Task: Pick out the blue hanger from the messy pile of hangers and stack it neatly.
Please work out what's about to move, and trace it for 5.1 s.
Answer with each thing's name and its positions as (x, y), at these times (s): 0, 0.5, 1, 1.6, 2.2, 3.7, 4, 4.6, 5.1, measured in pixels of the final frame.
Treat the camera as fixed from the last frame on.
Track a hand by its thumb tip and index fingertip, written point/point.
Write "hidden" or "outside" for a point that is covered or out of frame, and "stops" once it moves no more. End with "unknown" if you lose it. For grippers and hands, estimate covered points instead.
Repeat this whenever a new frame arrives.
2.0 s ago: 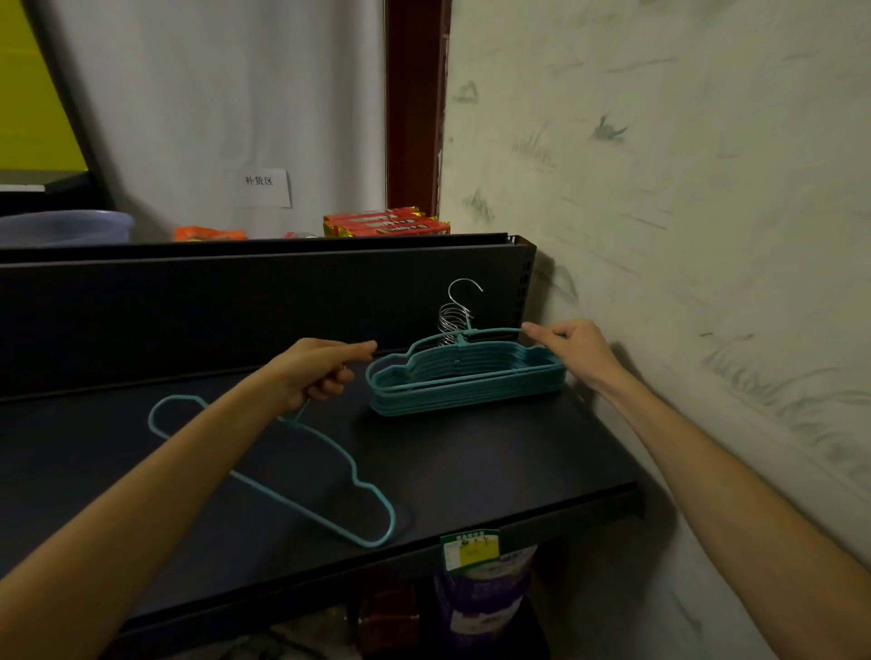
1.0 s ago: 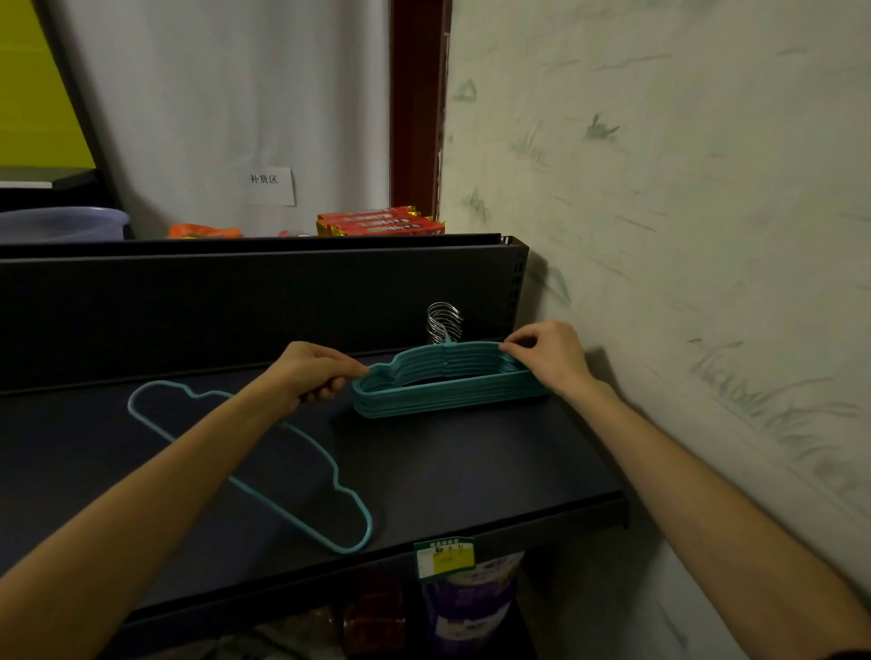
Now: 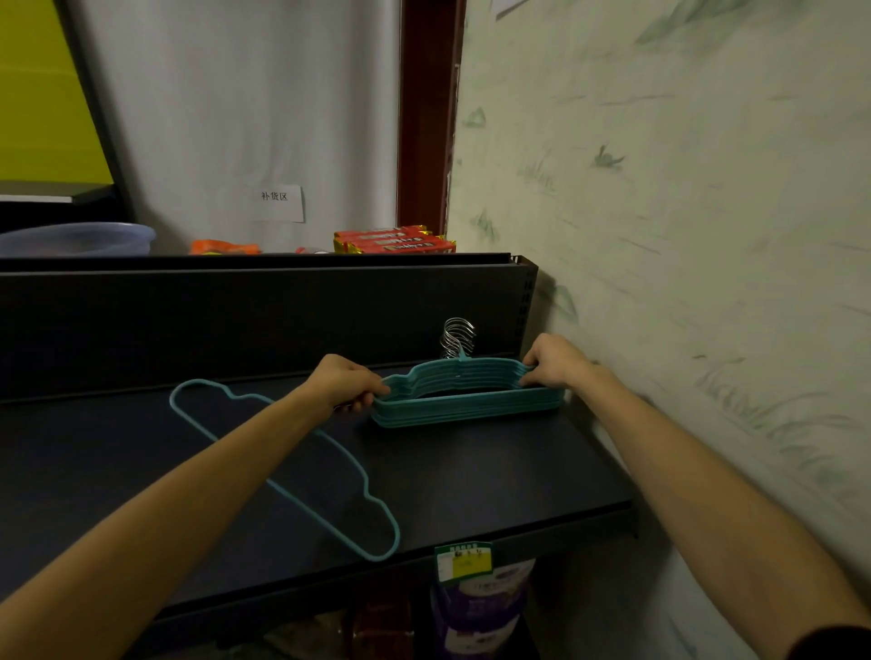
teal hanger: (293, 463) (289, 439) (409, 383) (456, 325) (491, 283) (465, 372) stops
left hand: (385, 394)/(383, 392) (369, 324)/(373, 335) (382, 252)/(405, 288) (370, 278)/(384, 295) (378, 247)/(390, 262) (395, 376)/(400, 380) (393, 387)/(392, 392) (390, 390)/(390, 391) (407, 390)/(394, 385)
right hand: (520, 384)/(525, 375) (503, 348)/(509, 324) (511, 349)/(494, 359) (533, 332)/(553, 313) (520, 278)/(495, 307) (553, 364)/(549, 363) (531, 379)/(532, 371) (527, 384)/(526, 374) (524, 383)/(520, 365)

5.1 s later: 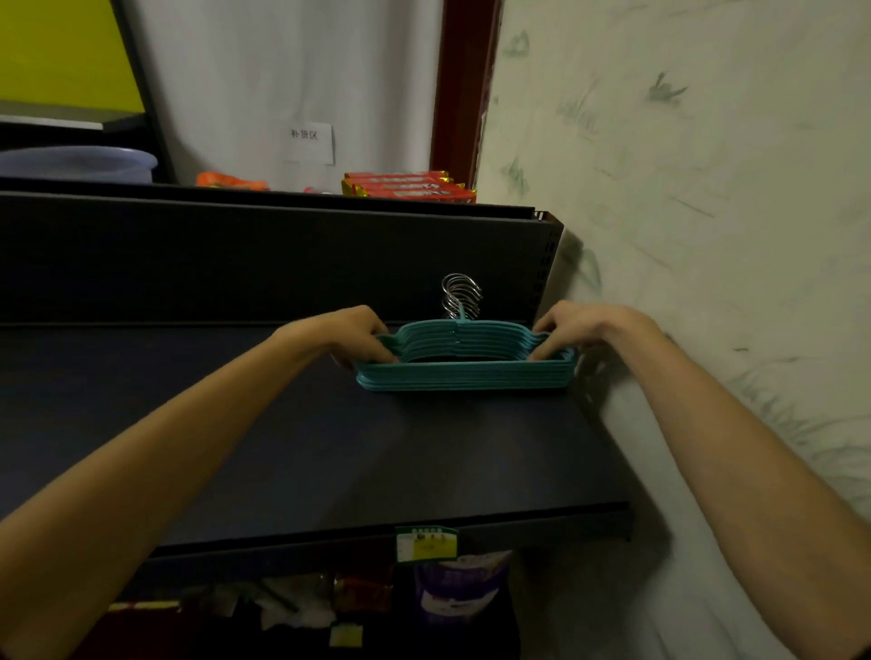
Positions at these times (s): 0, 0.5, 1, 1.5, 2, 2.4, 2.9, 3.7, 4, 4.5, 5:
teal hanger: hidden hidden hidden outside outside outside outside outside outside outside (143, 433)
left hand: (397, 352)/(386, 345) (62, 421)/(57, 371) outside outside outside outside outside outside outside outside (134, 365)/(163, 348)
right hand: (530, 357)/(529, 337) (168, 402)/(229, 346) outside outside outside outside outside outside outside outside (157, 473)/(180, 474)

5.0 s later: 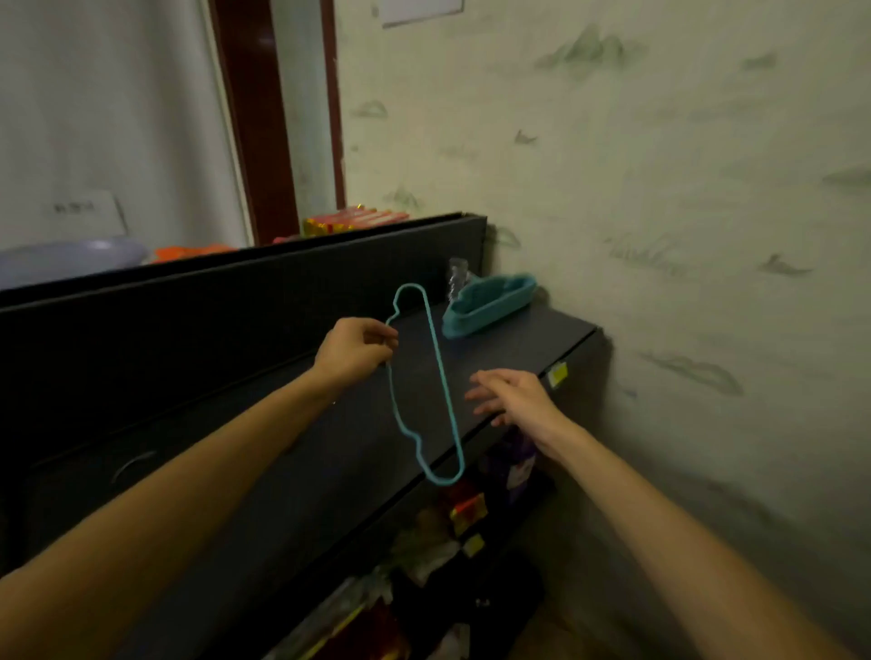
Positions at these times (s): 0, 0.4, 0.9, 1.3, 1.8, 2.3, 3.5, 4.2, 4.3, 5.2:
stack of teal hangers: (489, 305) (489, 305) (489, 305) (489, 305) (489, 305) (489, 305) (489, 305) (498, 300) (497, 300) (508, 299)
teal hanger: (421, 384) (487, 327) (494, 291) (481, 292) (473, 266) (489, 210) (481, 292) (481, 295) (480, 295) hidden
left hand: (388, 350)/(398, 334) (480, 293)/(498, 282) (499, 262)/(512, 261) (492, 269)/(503, 265) (419, 236)/(430, 247) (492, 240)/(491, 241) (462, 282)/(458, 286) (461, 296)/(457, 295) (461, 296)/(457, 295) (296, 459)/(225, 452)
right hand: (481, 371)/(472, 379) (548, 280)/(547, 280) (539, 261)/(536, 257) (514, 273)/(509, 266) (518, 258)/(512, 256) (499, 265)/(491, 268) (513, 269)/(506, 271) (512, 283)/(507, 281) (510, 287)/(505, 285) (369, 402)/(350, 360)

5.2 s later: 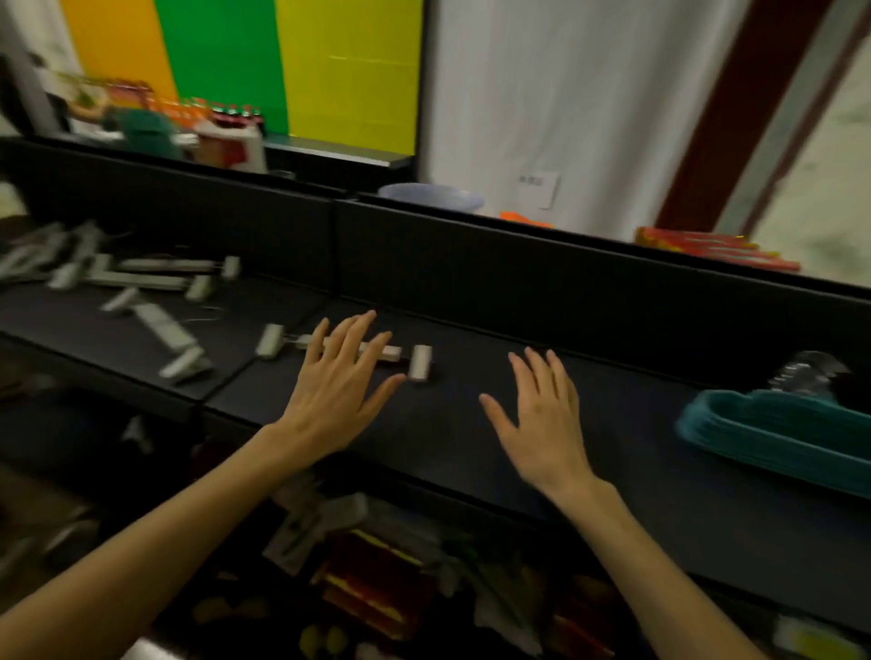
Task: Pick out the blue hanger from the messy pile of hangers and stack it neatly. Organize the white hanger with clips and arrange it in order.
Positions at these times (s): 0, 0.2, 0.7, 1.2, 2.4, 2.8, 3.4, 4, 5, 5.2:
white clip hanger: (19, 259) (19, 259) (19, 259) outside outside outside (10, 271) outside outside outside
white clip hanger: (52, 248) (52, 248) (52, 248) (49, 247) (50, 221) (55, 225) (80, 229) (57, 230) (25, 226) (33, 211)
left hand: (381, 377)/(366, 341) (187, 389)/(172, 349) outside outside outside outside outside/(13, 254) outside outside outside
right hand: (473, 392)/(502, 351) (258, 392)/(301, 346) (34, 288)/(74, 259) (18, 240)/(56, 246) (33, 209)/(47, 209) (34, 214)/(55, 214) (58, 218)/(82, 219) (29, 220)/(67, 218) outside/(31, 213) (9, 204)/(35, 200)

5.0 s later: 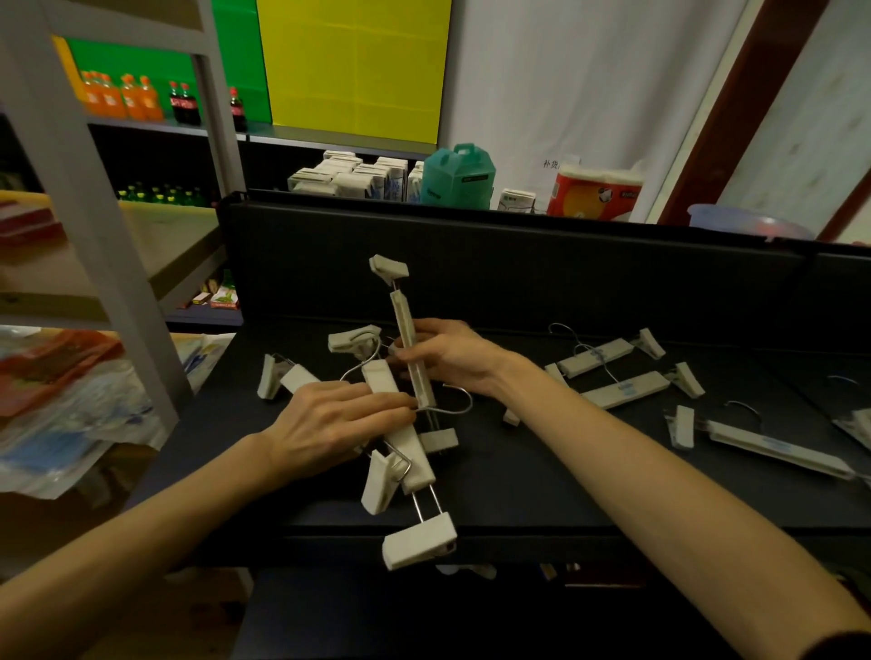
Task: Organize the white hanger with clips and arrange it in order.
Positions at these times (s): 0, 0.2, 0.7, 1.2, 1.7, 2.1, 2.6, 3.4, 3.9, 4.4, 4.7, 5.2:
white clip hanger: (327, 406) (316, 400) (282, 384) (343, 388) (363, 367) (541, 330) (867, 386) (861, 373) outside outside outside outside
white clip hanger: (397, 425) (384, 416) (356, 374) (399, 391) (420, 362) (599, 325) outside outside outside outside outside outside
white clip hanger: (412, 348) (432, 325) (501, 344) (535, 377) (516, 366) (637, 324) outside outside outside outside (861, 375) (861, 375)
white clip hanger: (439, 362) (439, 362) (439, 362) (502, 411) (542, 396) (780, 373) outside outside outside outside outside outside
left hand: (388, 420)/(412, 403) (377, 416)/(398, 393) (352, 399)/(373, 348) (436, 400)/(438, 360) (457, 380)/(440, 349) (636, 351)/(613, 310) outside outside outside outside outside outside
right hand: (401, 356)/(400, 325) (423, 324)/(421, 307) (488, 329)/(487, 316) (522, 412)/(527, 365) (536, 402)/(532, 360) (709, 376)/(710, 324) outside outside outside outside outside outside

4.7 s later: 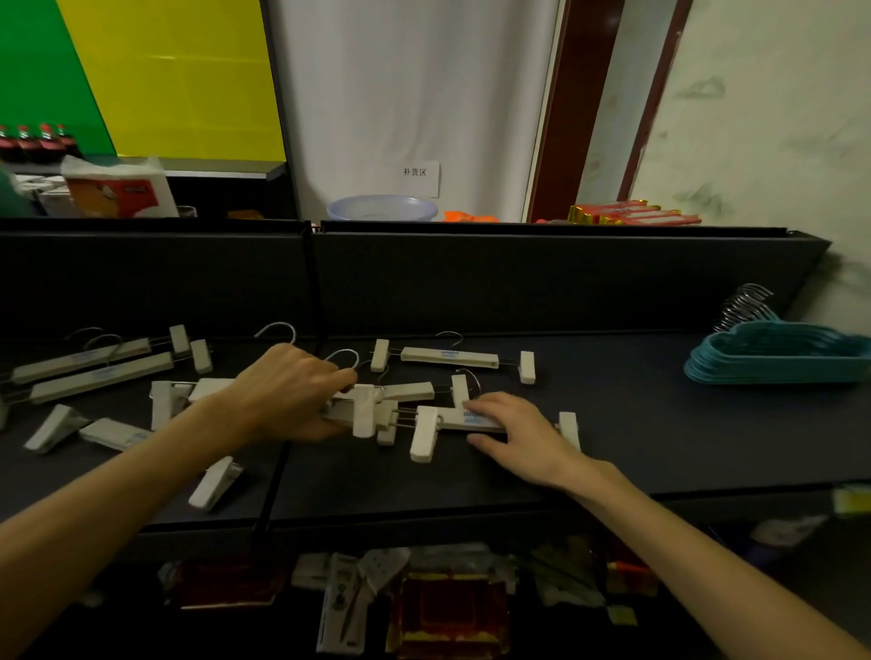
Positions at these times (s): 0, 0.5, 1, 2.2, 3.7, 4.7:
white clip hanger: (261, 397) (349, 373) (457, 379) (439, 361) stops
white clip hanger: (331, 407) (415, 372) (457, 398) (447, 387) stops
white clip hanger: (80, 361) (80, 361) (80, 361) (80, 361) outside (373, 334)
white clip hanger: (102, 377) (102, 377) (102, 377) (102, 377) (55, 388) (442, 360)
white clip hanger: (125, 437) (125, 437) (125, 437) (125, 437) (116, 375) (538, 384)
left hand: (354, 419)/(358, 381) (451, 385)/(433, 337) (536, 396)/(536, 344) (12, 373)/(11, 346) outside (342, 344)/(359, 334)
right hand: (474, 434)/(463, 399) (501, 403)/(501, 369) (544, 359)/(532, 350) (74, 396)/(110, 346) (97, 390)/(88, 354) (487, 376)/(491, 347)

